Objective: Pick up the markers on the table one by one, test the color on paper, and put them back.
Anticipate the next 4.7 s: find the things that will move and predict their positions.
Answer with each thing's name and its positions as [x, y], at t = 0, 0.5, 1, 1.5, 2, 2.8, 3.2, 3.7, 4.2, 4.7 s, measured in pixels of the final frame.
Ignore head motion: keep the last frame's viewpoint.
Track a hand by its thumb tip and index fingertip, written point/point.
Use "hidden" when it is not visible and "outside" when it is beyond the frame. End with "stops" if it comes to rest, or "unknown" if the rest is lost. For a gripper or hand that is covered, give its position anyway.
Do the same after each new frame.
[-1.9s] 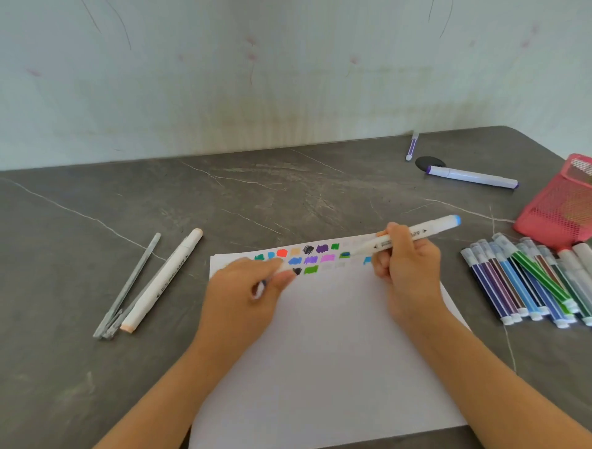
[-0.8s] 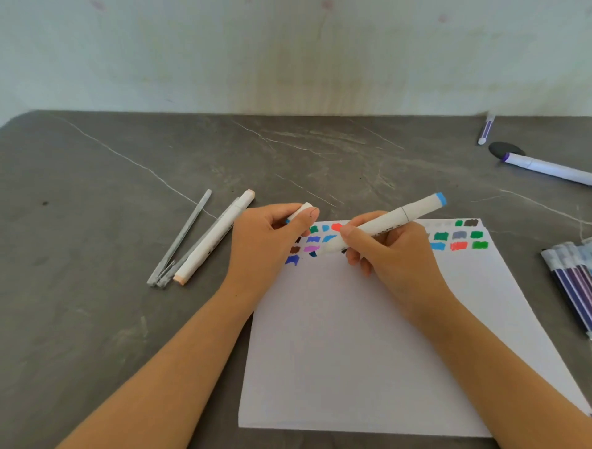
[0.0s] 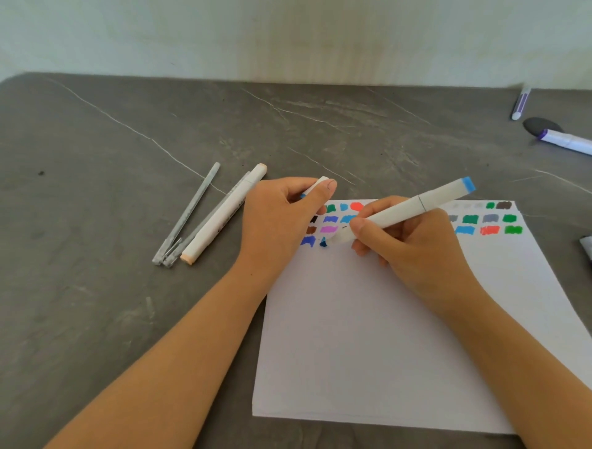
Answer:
white marker with blue ends: [400, 212] [407, 213] [411, 212] [413, 212] [414, 210] [440, 194] [429, 209] [429, 207] [401, 196] [399, 205]
white marker cap with blue end: [314, 187] [315, 188] [315, 188] [315, 188] [315, 188] [345, 203] [348, 212] [362, 214] [341, 206] [346, 208]
left hand: [327, 176]/[330, 182] [327, 175]/[332, 180] [327, 177]/[331, 182] [327, 176]/[331, 181] [326, 178]/[329, 183] [360, 208]/[362, 189] [368, 210]/[362, 197] [371, 211]/[364, 206] [356, 200]/[353, 194] [355, 205]/[352, 198]
right hand: [352, 218]/[352, 219] [358, 218]/[358, 221] [362, 216]/[363, 220] [364, 215]/[365, 218] [367, 213]/[367, 216] [407, 185]/[398, 187] [393, 201]/[387, 208] [399, 194]/[391, 216] [448, 181]/[440, 174] [445, 191]/[435, 195]

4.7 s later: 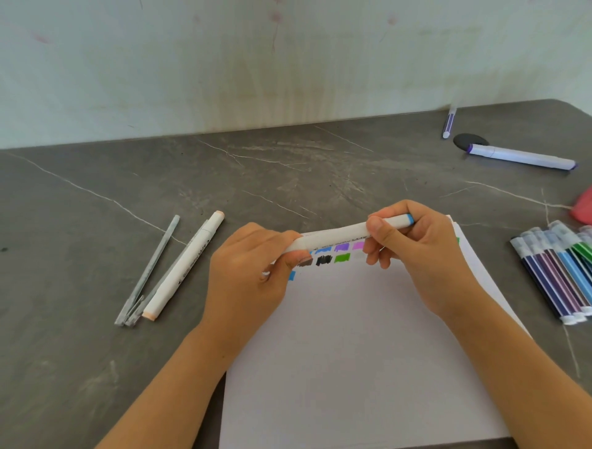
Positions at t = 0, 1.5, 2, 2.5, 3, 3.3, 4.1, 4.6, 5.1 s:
white marker with blue ends: [342, 234] outside outside outside outside stops
white marker with purple ends: [521, 157] [521, 157] [521, 157] [521, 157] [521, 157] [516, 158] [458, 173] [372, 191] [381, 227]
white marker cap with purple end: hidden hidden hidden hidden hidden hidden hidden [337, 195] [338, 254]
left hand: [299, 242]/[298, 235] [515, 265]/[500, 208] [507, 264]/[485, 216] [509, 262]/[487, 214] [482, 202]/[465, 165] [476, 181]/[459, 153] [454, 171]/[436, 137] [337, 186]/[335, 195] [346, 255]/[347, 249]
right hand: [373, 219]/[369, 223] outside outside outside [531, 181]/[518, 165] [515, 165]/[504, 139] [471, 165]/[470, 156] [398, 226]/[408, 216] [362, 233]/[352, 237]

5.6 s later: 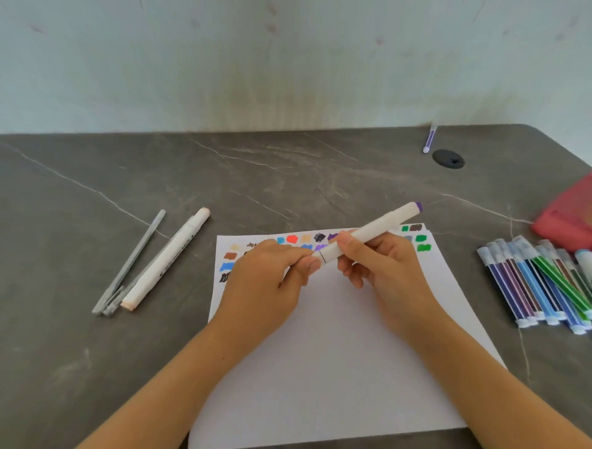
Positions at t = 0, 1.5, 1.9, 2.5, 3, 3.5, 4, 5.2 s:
white marker with purple ends: [363, 235] [368, 232] [362, 237] [368, 253] [407, 235] [364, 258] [355, 265] [361, 262]
white marker cap with purple end: [314, 259] [321, 255] [309, 260] [312, 268] [283, 257] [266, 241] stops
left hand: [315, 254]/[308, 273] [323, 247]/[317, 264] [333, 258]/[327, 257] [324, 263]/[319, 271] [300, 262]/[296, 243] [280, 240]/[277, 231] stops
right hand: [340, 236]/[331, 243] [348, 226]/[340, 243] [333, 241]/[333, 242] [350, 235]/[360, 256] [378, 221]/[389, 242] [323, 249]/[314, 252] [314, 263]/[310, 270] [321, 259]/[316, 266]

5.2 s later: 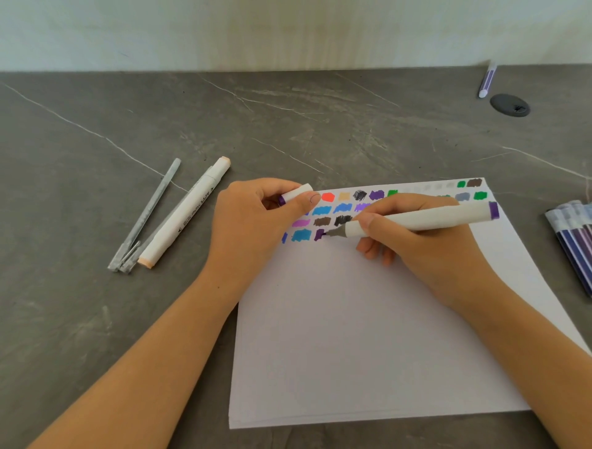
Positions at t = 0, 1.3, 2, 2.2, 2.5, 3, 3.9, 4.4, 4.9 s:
white marker with purple ends: [414, 221] [423, 217] [457, 198] [444, 200] [425, 210] [406, 225] [372, 201] [366, 219] [361, 213]
white marker cap with purple end: [296, 193] [296, 193] [300, 193] [311, 197] [318, 203] [330, 223] [309, 200] [306, 212] [308, 203]
left hand: [312, 189]/[309, 183] [313, 189]/[312, 184] [316, 194]/[314, 179] [326, 203]/[328, 185] [337, 211]/[338, 187] [353, 225]/[354, 224] [329, 199]/[335, 183] [324, 214]/[330, 201] [325, 203]/[334, 182]
right hand: [364, 218]/[357, 225] [371, 213]/[367, 222] [404, 184]/[398, 193] [396, 191]/[391, 186] [387, 202]/[378, 195] [377, 214]/[379, 225] [411, 198]/[407, 188] [385, 220]/[387, 206] [383, 215]/[385, 199]

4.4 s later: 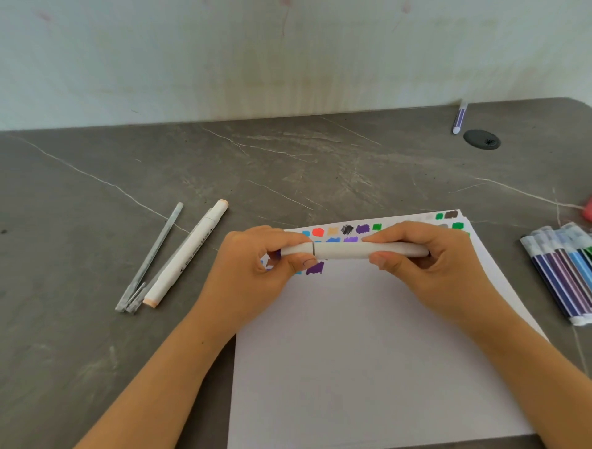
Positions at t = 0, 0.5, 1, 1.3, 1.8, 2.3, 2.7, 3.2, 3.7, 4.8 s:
white marker with purple ends: [356, 250] [354, 244] [400, 260] [495, 276] outside outside outside stops
small purple striped marker: [460, 118] [460, 118] [460, 118] [460, 118] [460, 118] [460, 118] [460, 118] [460, 118] [453, 117] [377, 220]
white marker cap with purple end: [296, 250] [297, 242] [342, 251] [441, 250] hidden hidden hidden hidden hidden hidden
left hand: [312, 251]/[318, 239] [312, 242]/[320, 222] [358, 260]/[363, 242] [460, 262]/[467, 241] [524, 258]/[515, 209] [510, 255]/[495, 214] [504, 243]/[489, 211] [444, 164]/[431, 143] [428, 145]/[415, 131] [358, 243]/[359, 229]
right hand: [367, 255]/[366, 243] [366, 250]/[366, 236] [406, 272]/[401, 247] [495, 291]/[493, 262] outside outside outside [472, 153]/[477, 131] [446, 127]/[451, 137] [418, 194]/[409, 193]

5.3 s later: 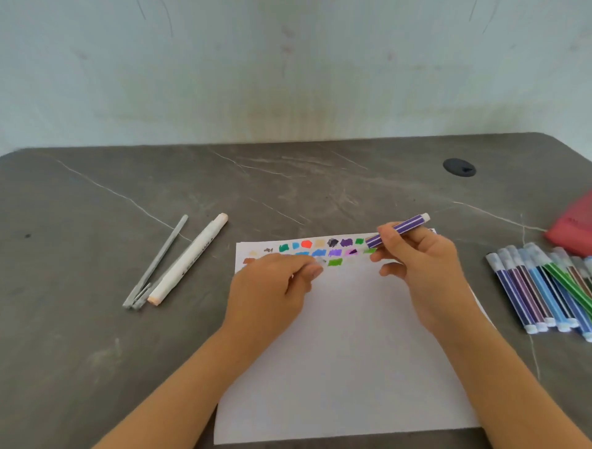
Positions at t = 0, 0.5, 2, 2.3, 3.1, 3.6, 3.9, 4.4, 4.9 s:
small purple striped marker: [393, 232] [371, 242] [355, 258] [358, 257] [360, 258] [361, 257] [380, 238] [355, 248] [341, 265]
clear marker cap: [314, 264] [291, 265] [292, 266] [292, 265] [292, 265] [291, 265] [297, 258] [304, 259] [302, 263]
left hand: [315, 260]/[312, 279] [304, 267]/[304, 257] [305, 265]/[305, 253] [304, 265]/[304, 252] [304, 266]/[305, 253] [305, 264]/[305, 253] [305, 264]/[305, 252] [320, 266]/[313, 250] [310, 257]/[312, 256]
right hand: [382, 230]/[373, 229] [361, 234]/[353, 247] [336, 259]/[332, 262] [339, 256]/[335, 260] [340, 254]/[337, 258] [342, 255]/[339, 260] [357, 235]/[355, 237] [347, 242]/[337, 243] [330, 273]/[328, 261]

